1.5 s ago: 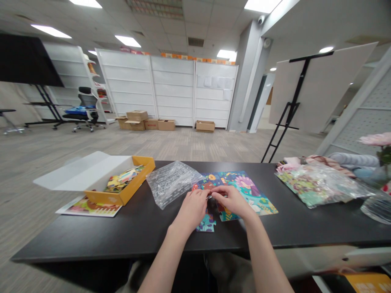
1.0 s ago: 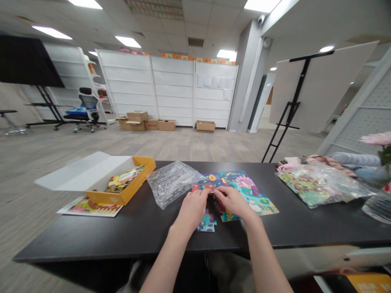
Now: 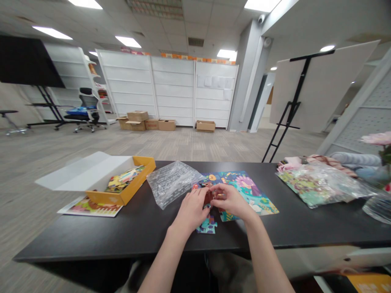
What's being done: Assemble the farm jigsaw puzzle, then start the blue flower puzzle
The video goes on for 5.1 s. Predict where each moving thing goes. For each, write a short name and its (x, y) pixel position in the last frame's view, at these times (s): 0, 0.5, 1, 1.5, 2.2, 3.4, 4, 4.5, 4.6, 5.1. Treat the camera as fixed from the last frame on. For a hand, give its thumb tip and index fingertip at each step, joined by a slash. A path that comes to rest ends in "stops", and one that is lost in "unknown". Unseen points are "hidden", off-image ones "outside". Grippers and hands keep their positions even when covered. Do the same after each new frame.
stack of brown and blue puzzle pieces: (207, 224) (208, 226) (206, 225) (204, 222) (206, 222) (203, 219) (203, 220) (200, 219) (196, 217) (181, 208)
left hand: (207, 206)/(211, 192) (210, 207)/(213, 194) (208, 217)/(208, 191) (204, 242)/(206, 209) (211, 241)/(211, 213) (208, 232)/(205, 208) (210, 232)/(205, 214) (200, 223)/(202, 214) (195, 222)/(197, 214) (178, 213)/(182, 203)
right hand: (212, 203)/(209, 192) (212, 203)/(210, 194) (210, 206)/(209, 197) (213, 195)/(214, 194) (210, 198)/(208, 191) (204, 192)/(204, 194) (201, 197)/(204, 193) (203, 195)/(199, 190) (203, 196)/(198, 188) (199, 195)/(198, 189)

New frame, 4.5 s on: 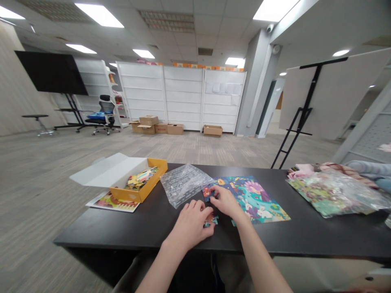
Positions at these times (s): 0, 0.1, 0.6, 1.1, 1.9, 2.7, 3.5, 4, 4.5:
stack of brown and blue puzzle pieces: (210, 220) (206, 218) (192, 208) (193, 211) (196, 208) hidden hidden (180, 204) (187, 205)
left hand: (210, 224)/(212, 216) (206, 223)/(207, 215) (190, 213)/(193, 203) (196, 219)/(195, 195) (196, 214)/(197, 203) (202, 208)/(204, 198) (206, 195)/(206, 191) (206, 200)/(210, 191) (183, 204)/(188, 194)
right hand: (213, 198)/(209, 192) (213, 198)/(207, 191) (209, 198)/(207, 191) (209, 209)/(205, 198) (207, 197)/(205, 193) (227, 199)/(227, 195) (219, 198)/(214, 196) (217, 201)/(214, 198) (215, 200)/(217, 198)

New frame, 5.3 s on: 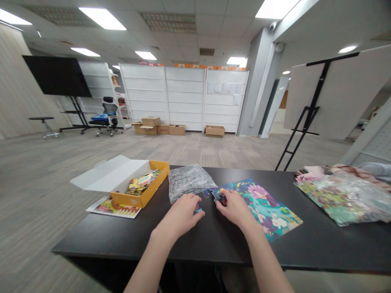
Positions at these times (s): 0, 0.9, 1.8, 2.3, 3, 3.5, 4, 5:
stack of brown and blue puzzle pieces: (197, 209) (182, 209) (182, 209) (182, 209) (182, 209) (182, 209) (182, 209) (192, 211)
stack of dark blue puzzle pieces: hidden (221, 200) (221, 210) (211, 211) (213, 219) (212, 224) (211, 222) (211, 220)
left hand: (202, 212)/(202, 204) (214, 211)/(215, 200) (216, 221)/(219, 205) (206, 220)/(210, 201) (209, 224)/(212, 218) (211, 233)/(212, 221) (212, 229)/(212, 212) (193, 216)/(187, 207)
right hand: (218, 201)/(221, 197) (221, 206)/(220, 197) (224, 221)/(217, 207) (216, 209)/(213, 204) (214, 201)/(211, 205) (218, 207)/(215, 202) (223, 207)/(224, 203) (214, 225)/(214, 212)

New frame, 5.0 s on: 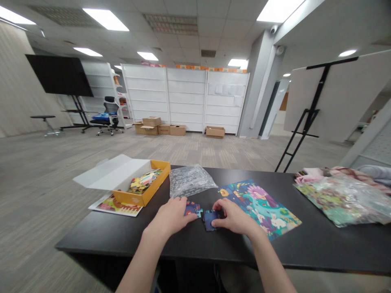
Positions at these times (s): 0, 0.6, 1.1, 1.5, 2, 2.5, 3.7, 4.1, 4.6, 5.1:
stack of brown and blue puzzle pieces: (192, 210) (195, 209) (198, 211) (198, 212) (198, 212) (201, 216) (206, 203) (206, 200) (206, 202) (209, 204)
left hand: (194, 215)/(188, 206) (199, 213)/(197, 204) (201, 218)/(193, 211) (201, 220)/(195, 206) (201, 221)/(198, 206) (206, 227)/(202, 207) (204, 213)/(209, 192) (207, 209)/(206, 199) (205, 211)/(210, 198) (200, 215)/(211, 195)
right hand: (214, 224)/(214, 212) (215, 228)/(213, 214) (214, 230)/(216, 219) (215, 234)/(211, 216) (219, 225)/(215, 216) (213, 212)/(209, 204) (210, 210)/(207, 203) (208, 205)/(207, 198) (208, 209)/(206, 197) (207, 211)/(205, 203)

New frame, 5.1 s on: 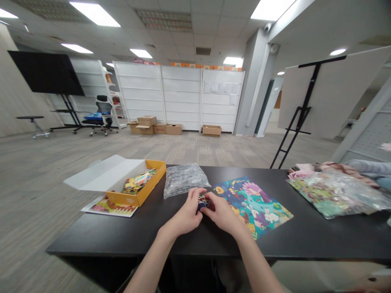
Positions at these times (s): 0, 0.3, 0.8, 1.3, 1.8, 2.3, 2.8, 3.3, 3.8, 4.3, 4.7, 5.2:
blue flower jigsaw puzzle: (254, 204) (254, 204) (254, 204) (254, 204) (254, 204) (254, 204) (253, 204) (250, 198) (249, 197) stops
clear plastic bag: (185, 179) (185, 179) (190, 179) (197, 178) (205, 187) (198, 186) (202, 183) (187, 183) (184, 187) stops
stack of brown and blue puzzle pieces: (204, 202) (203, 201) (199, 203) (204, 195) (198, 191) (191, 187) hidden hidden hidden hidden hidden hidden
left hand: (196, 213)/(207, 192) (194, 210)/(205, 191) (181, 197)/(192, 186) (188, 197)/(197, 182) (201, 217)/(223, 204) (173, 197)/(185, 184) (209, 206)/(215, 184) (181, 200)/(190, 195) (229, 225)/(228, 213) (229, 222)/(227, 215) (230, 218)/(228, 211) (227, 222)/(227, 205)
right hand: (203, 209)/(200, 200) (205, 206)/(203, 200) (199, 202)/(200, 197) (206, 192)/(208, 186) unknown

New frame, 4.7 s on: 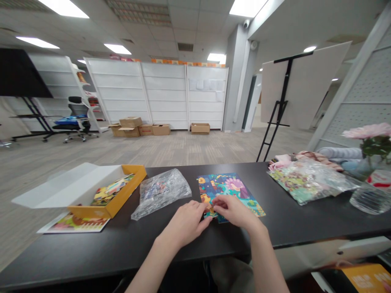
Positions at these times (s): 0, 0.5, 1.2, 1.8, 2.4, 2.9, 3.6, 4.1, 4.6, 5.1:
orange and teal puzzle pieces: (210, 212) (208, 211) (209, 207) (208, 208) (211, 204) (203, 200) (203, 200) (204, 199) (205, 200) (202, 202)
left hand: (210, 218)/(209, 211) (208, 222)/(208, 204) (205, 211)/(208, 205) (205, 211)/(209, 206) (209, 210)/(214, 207) (200, 204)/(201, 199) (204, 202)/(201, 202) (203, 201)/(200, 200) (203, 201)/(202, 199) (204, 204)/(202, 203)
right hand: (215, 208)/(212, 208) (213, 210)/(214, 212) (224, 200)/(223, 203) (226, 200)/(224, 202) (218, 195)/(217, 199) (224, 199)/(221, 198) (221, 198)/(217, 199) (220, 199)/(213, 199) (220, 198)/(214, 200) (213, 192)/(215, 193)

